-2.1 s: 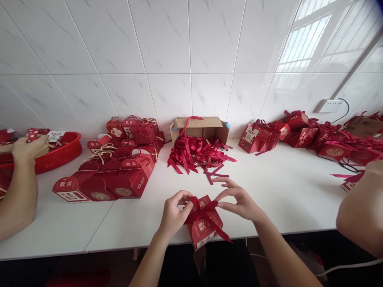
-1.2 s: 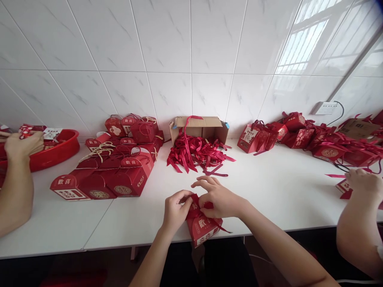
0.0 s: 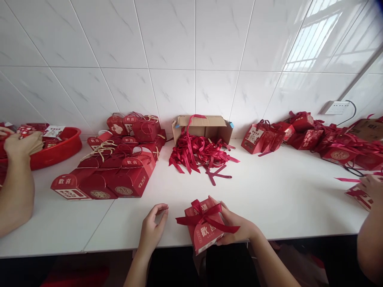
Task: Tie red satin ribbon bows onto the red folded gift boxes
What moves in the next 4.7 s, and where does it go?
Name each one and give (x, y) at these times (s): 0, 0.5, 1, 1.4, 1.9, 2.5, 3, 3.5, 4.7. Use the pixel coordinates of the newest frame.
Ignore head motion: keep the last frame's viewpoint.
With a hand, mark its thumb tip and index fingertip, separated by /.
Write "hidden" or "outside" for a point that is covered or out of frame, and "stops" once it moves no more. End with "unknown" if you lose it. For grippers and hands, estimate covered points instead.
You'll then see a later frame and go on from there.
red gift box with ribbon bow: (284, 175) (320, 151) stops
red gift box with gold emblem: (128, 182) (128, 182) (128, 182) (130, 182) (186, 198) (194, 194) stops
red satin ribbon: hidden hidden hidden hidden hidden hidden (212, 160) (220, 146) (217, 253)
left hand: (167, 210)/(167, 208) (168, 210)/(167, 209) (158, 205)/(154, 199) (141, 187)/(123, 177) (165, 208)/(142, 190) (167, 209)/(165, 200) (169, 210)/(169, 204) (168, 209)/(169, 204) (212, 243)/(208, 258)

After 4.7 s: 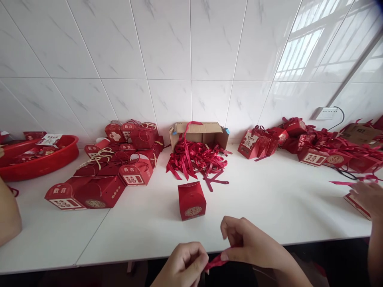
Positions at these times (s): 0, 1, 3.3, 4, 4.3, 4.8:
red satin ribbon: (214, 262) (210, 243) (238, 227) (231, 226) (225, 236) (250, 228)
left hand: (208, 251)/(205, 268) (207, 244)/(206, 245) unknown
right hand: (222, 259)/(228, 245) (213, 240)/(228, 243) (275, 179)/(271, 184) (257, 164)/(255, 169) (232, 168)/(232, 174) (252, 167)/(251, 171)

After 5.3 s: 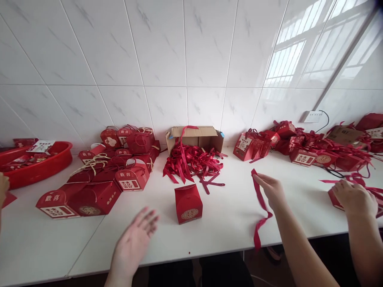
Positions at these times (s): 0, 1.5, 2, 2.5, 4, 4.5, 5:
red gift box with gold emblem: (189, 204) (192, 215) (196, 218) stops
red satin ribbon: (264, 212) (216, 240) (223, 247) (219, 234) (213, 225) (212, 220) (198, 206)
left hand: (136, 215)/(143, 208) (191, 224)/(193, 230) (191, 204)/(200, 202) (195, 193)/(201, 197) (180, 216)/(175, 212) (180, 204)/(179, 213) (155, 210)/(154, 208)
right hand: (271, 170)/(271, 174) (201, 207)/(202, 223) (201, 206)/(207, 221) (202, 200)/(199, 197) (188, 203)/(193, 210) (189, 201)/(190, 206) (221, 211)/(216, 214)

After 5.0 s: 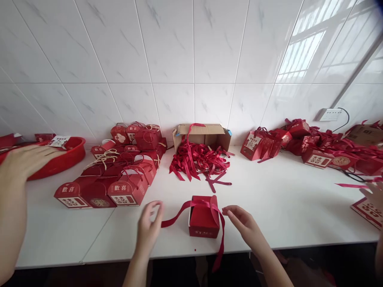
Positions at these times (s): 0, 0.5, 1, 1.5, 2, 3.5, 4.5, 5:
red satin ribbon: (205, 204) (214, 209) (208, 209) (210, 205) (208, 204) (212, 199) (215, 199) (209, 172)
left hand: (161, 206)/(161, 204) (188, 205)/(183, 215) (189, 212)/(181, 221) (177, 214)/(169, 207) (180, 217)/(182, 238) (176, 176)/(174, 172) (185, 167)/(187, 168) (206, 170)/(205, 171)
right hand: (228, 211)/(223, 213) (224, 208)/(232, 219) (223, 206)/(231, 213) (235, 202)/(236, 199) (234, 214)/(223, 210) (238, 171)/(235, 171) (232, 163)/(229, 172) (209, 172)/(200, 169)

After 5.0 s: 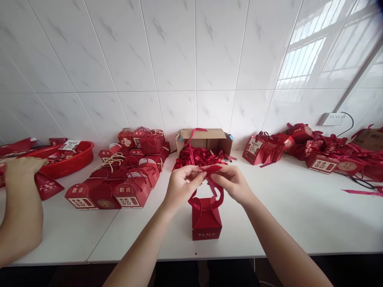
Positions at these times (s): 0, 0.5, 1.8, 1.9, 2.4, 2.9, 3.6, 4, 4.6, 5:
red satin ribbon: (209, 174) (205, 187) (209, 209) (209, 209) (206, 210) (209, 209) (222, 203) (216, 203) (213, 203) (210, 203)
left hand: (207, 172)/(206, 174) (201, 177)/(199, 169) (180, 209)/(180, 205) (193, 208)/(192, 203) (201, 211)/(194, 216) (200, 208)/(187, 219) (211, 214)/(207, 204) (205, 200)/(204, 186) (199, 205)/(197, 198) (196, 213)/(191, 220)
right hand: (209, 174)/(201, 171) (212, 183)/(201, 187) (242, 200)/(239, 198) (226, 202)/(223, 197) (214, 204)/(219, 211) (218, 206)/(228, 214) (232, 202)/(227, 196) (226, 208)/(223, 201) (213, 204)/(209, 207) (211, 204)/(210, 210)

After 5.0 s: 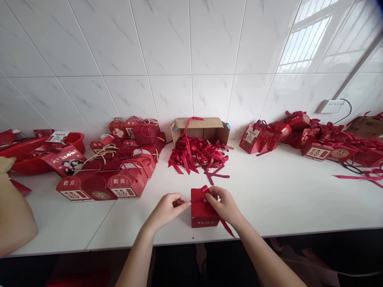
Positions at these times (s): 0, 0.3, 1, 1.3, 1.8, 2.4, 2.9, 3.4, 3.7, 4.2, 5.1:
red satin ribbon: (205, 192) (201, 195) (208, 193) (205, 194) (204, 194) (204, 195) (205, 192) (207, 194) (208, 197) (207, 202) (201, 203)
left hand: (191, 202)/(186, 209) (186, 194)/(190, 198) (205, 185)/(204, 182) (201, 196)/(199, 199) (201, 198)/(198, 200) (201, 195)/(191, 199) (203, 191)/(197, 190) (202, 195)/(203, 196) (200, 197)/(204, 198) (199, 199)/(203, 203) (193, 196)/(199, 201)
right hand: (206, 193)/(205, 199) (205, 196)/(201, 197) (204, 194)/(208, 208) (204, 195)/(209, 195) (206, 196)/(203, 195) (207, 196)/(205, 198) (208, 192)/(206, 202) (209, 193)/(204, 201) (210, 198)/(203, 194) (216, 209)/(209, 199) (209, 207)/(198, 208)

